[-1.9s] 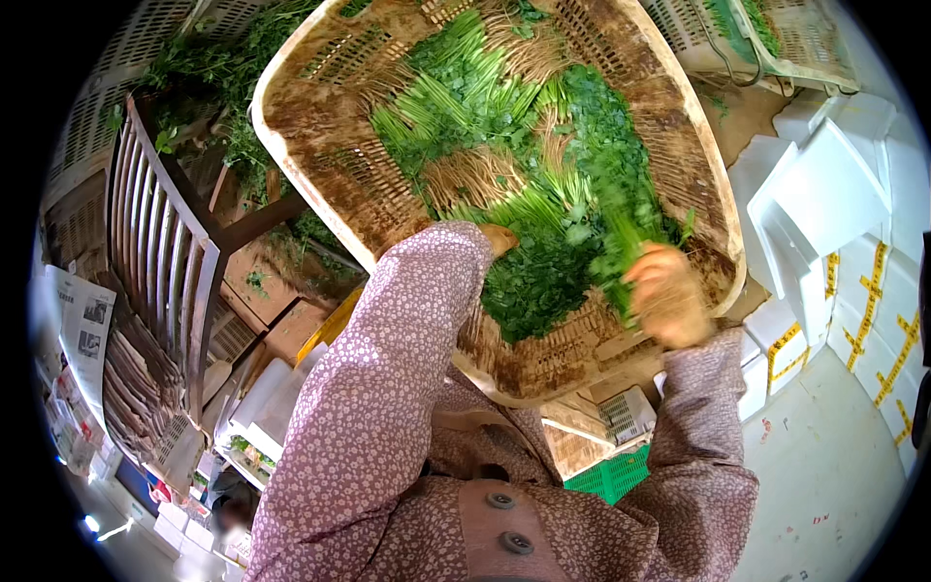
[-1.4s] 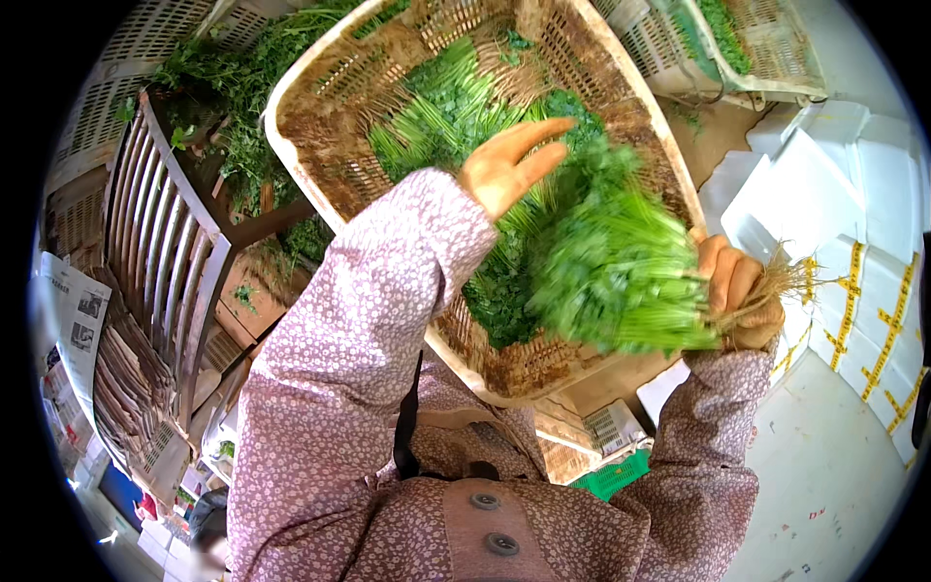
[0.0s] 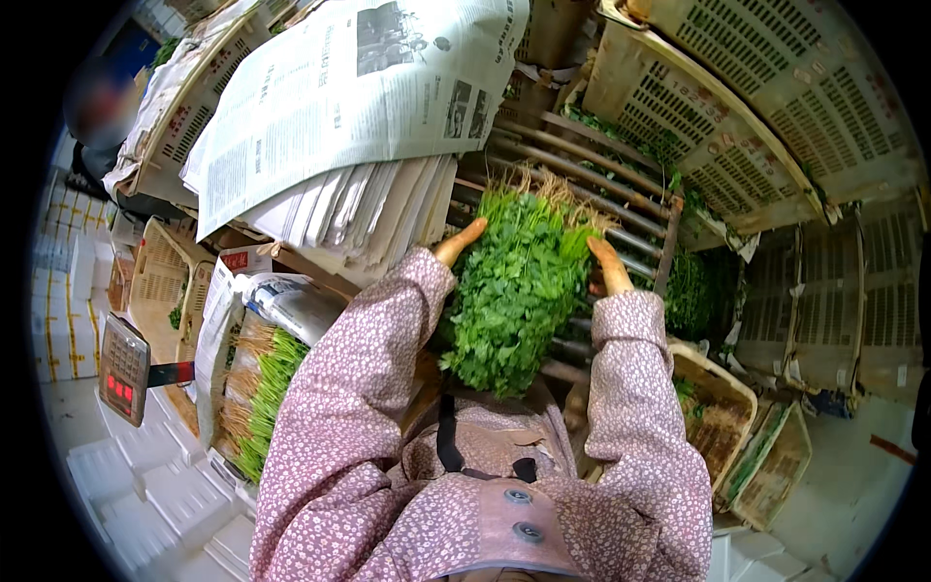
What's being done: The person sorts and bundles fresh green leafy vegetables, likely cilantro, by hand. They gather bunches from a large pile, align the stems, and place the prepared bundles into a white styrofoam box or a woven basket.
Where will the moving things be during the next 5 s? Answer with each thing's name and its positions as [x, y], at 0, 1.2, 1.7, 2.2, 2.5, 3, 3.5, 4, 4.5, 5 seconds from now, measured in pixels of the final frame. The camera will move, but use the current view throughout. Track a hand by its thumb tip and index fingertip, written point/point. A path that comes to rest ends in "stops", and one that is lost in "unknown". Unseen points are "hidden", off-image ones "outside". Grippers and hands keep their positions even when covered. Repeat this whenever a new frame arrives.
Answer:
bunch of cilantro with roots: [521, 276] [521, 257] stops
left hand: [486, 218]/[476, 228] [578, 322]/[598, 305] [580, 337]/[601, 322] [580, 331]/[605, 314] [579, 333]/[597, 317] [580, 329]/[600, 309] [514, 267]/[500, 225] [513, 267]/[493, 226] [524, 275]/[517, 237] [519, 265]/[514, 234]
right hand: [591, 236]/[599, 238] [656, 207]/[651, 207] [665, 212]/[664, 210] [686, 241]/[687, 238] [634, 266]/[643, 257] [633, 262]/[636, 254] [585, 186]/[585, 188] [595, 171]/[595, 175] [607, 160]/[610, 150] [495, 197]/[514, 200]

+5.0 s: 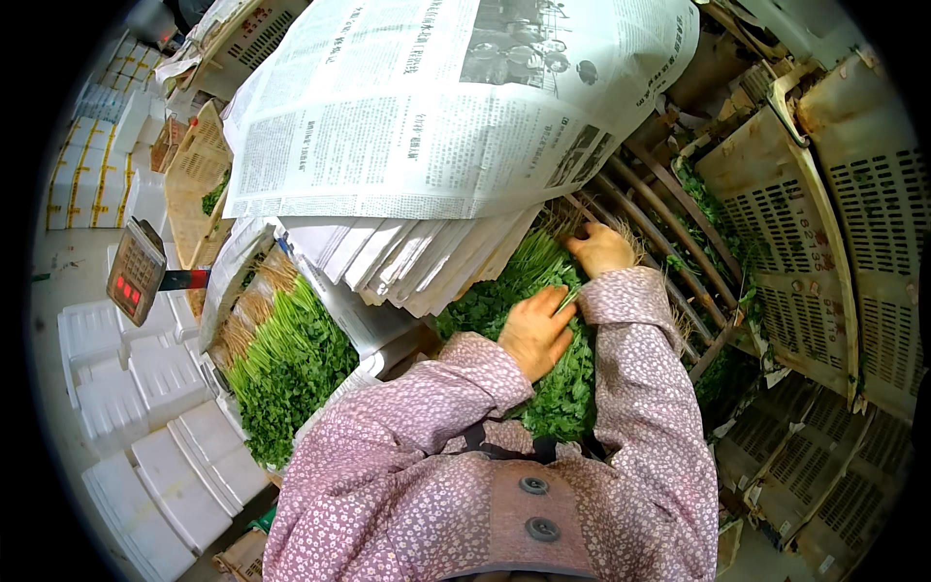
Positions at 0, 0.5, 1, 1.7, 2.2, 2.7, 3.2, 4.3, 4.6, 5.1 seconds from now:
thin pale stem: hidden hidden hidden hidden hidden [579, 238] [711, 285] [714, 278] stops
left hand: [563, 324]/[572, 293] [557, 301]/[573, 272] [567, 260]/[568, 235] [547, 286]/[568, 254] [529, 280]/[547, 257] [523, 283]/[542, 256] [552, 302]/[574, 269] [561, 319]/[599, 301] [554, 315]/[595, 300] [551, 321]/[599, 309]
right hand: [570, 238]/[587, 245] [588, 250]/[590, 252] [585, 317]/[585, 313] [575, 270]/[592, 265] [612, 254]/[625, 239] [601, 246]/[609, 239] [707, 316]/[707, 306] [647, 331]/[647, 328] [604, 309]/[618, 308] [636, 321]/[640, 309]

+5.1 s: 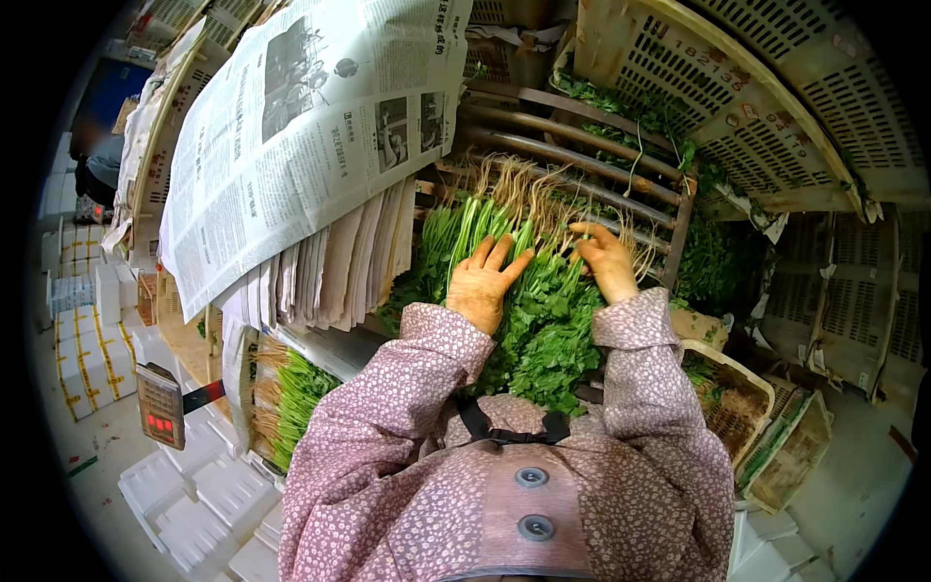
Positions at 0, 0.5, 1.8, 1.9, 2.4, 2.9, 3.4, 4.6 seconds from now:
loose leafy green sprig: hidden hidden [532, 205] [622, 173] [666, 203] stops
left hand: [492, 284]/[529, 250] [485, 279]/[503, 255] [483, 285]/[497, 257] [483, 285]/[500, 258] [581, 366]/[604, 347] [574, 365]/[603, 352] [568, 366]/[600, 362] [577, 310]/[576, 294]
right hand: [575, 242]/[578, 230] [538, 253]/[552, 242] [564, 191]/[565, 184] [669, 160]/[662, 160] [626, 289]/[639, 276] [606, 293]/[616, 264] [671, 254]/[678, 239] [611, 296]/[615, 268]

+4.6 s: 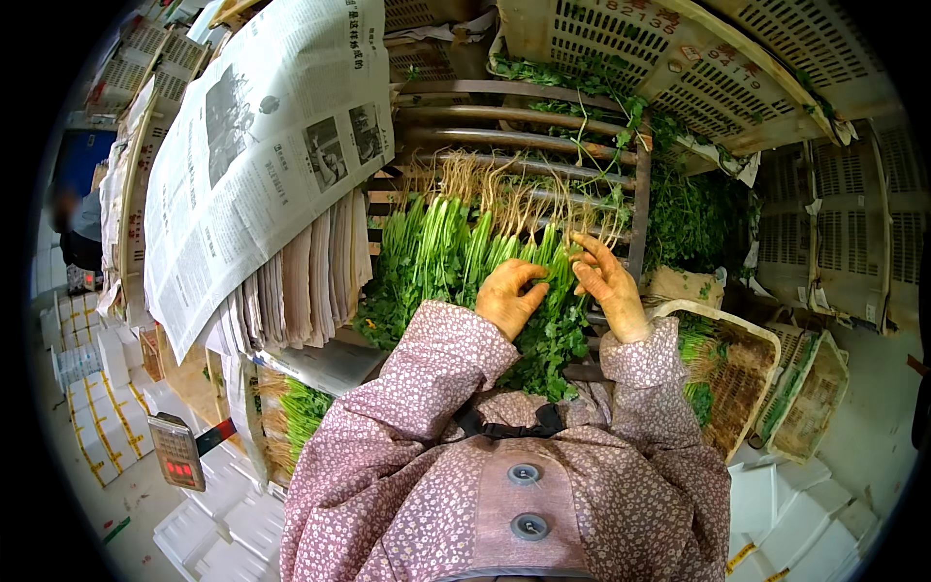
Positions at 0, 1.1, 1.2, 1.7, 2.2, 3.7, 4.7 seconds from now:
left hand: [547, 287]/[543, 272] [578, 277]/[574, 268] [564, 263]/[561, 250] [572, 261]/[557, 248] [570, 260]/[554, 253] [571, 246]/[566, 229] [542, 248]/[559, 212]
right hand: [577, 267]/[578, 238] [599, 270]/[590, 264] [604, 268]/[594, 263] [587, 241]/[587, 241] [601, 248]/[593, 250] [602, 264]/[592, 266] [608, 247]/[626, 225]

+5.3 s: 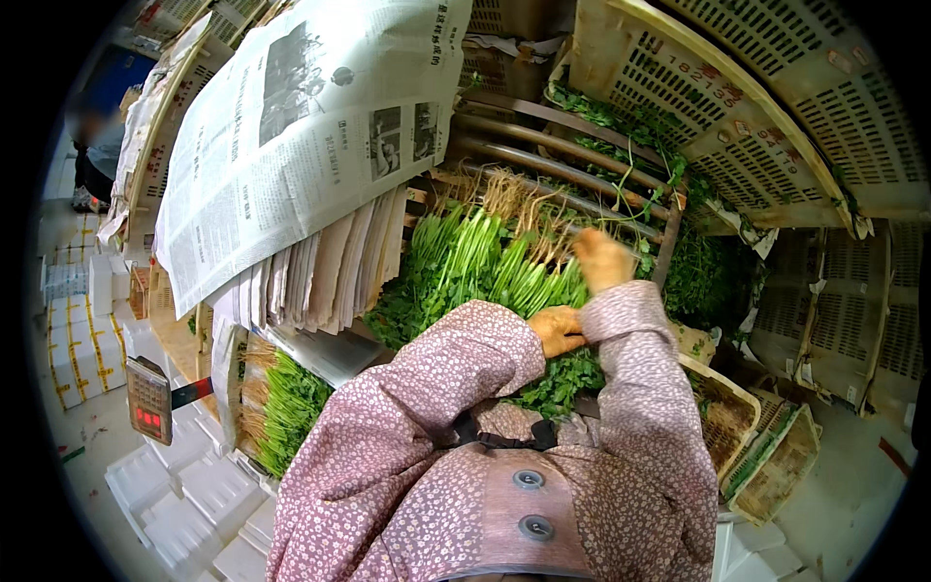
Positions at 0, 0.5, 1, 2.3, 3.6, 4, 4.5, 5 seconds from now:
bunch of cilantro with roots: [498, 279] [498, 279] [522, 276] [510, 290] [512, 295] [538, 289] [546, 299] [688, 213]
left hand: [585, 339]/[594, 334] [577, 336]/[588, 326] [573, 291]/[568, 266] [471, 209]/[438, 179] [494, 245]/[488, 213] [524, 227]/[513, 212] [487, 233]/[481, 211] [440, 282]/[463, 254]
right hand: [576, 244]/[582, 236] [590, 279]/[614, 273] [609, 263]/[613, 260] [600, 264]/[598, 267] [552, 205]/[553, 200] [538, 205]/[537, 205] [546, 246]/[543, 234] [768, 131]/[777, 124]

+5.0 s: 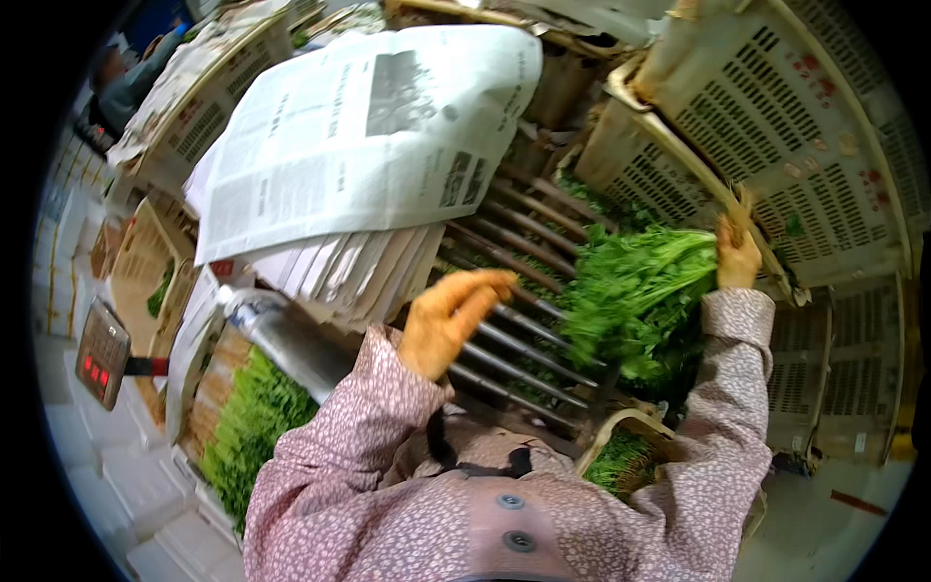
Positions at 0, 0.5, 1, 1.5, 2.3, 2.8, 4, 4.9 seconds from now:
bunch of cilantro with roots: [655, 284] [531, 276] [545, 290] [535, 294] stops
left hand: [489, 295]/[505, 279] [489, 343]/[504, 343] [499, 240]/[490, 234] [520, 265]/[543, 246] [502, 337]/[511, 333] [530, 340]/[537, 333] [546, 266]/[572, 263] [566, 299]/[593, 277]
right hand: [724, 221]/[731, 217] [497, 337]/[502, 327] [502, 367]/[501, 355] [517, 338]/[527, 336] [551, 312]/[550, 316] [559, 304]/[554, 314] [539, 314]/[544, 315] [580, 332]/[578, 325]

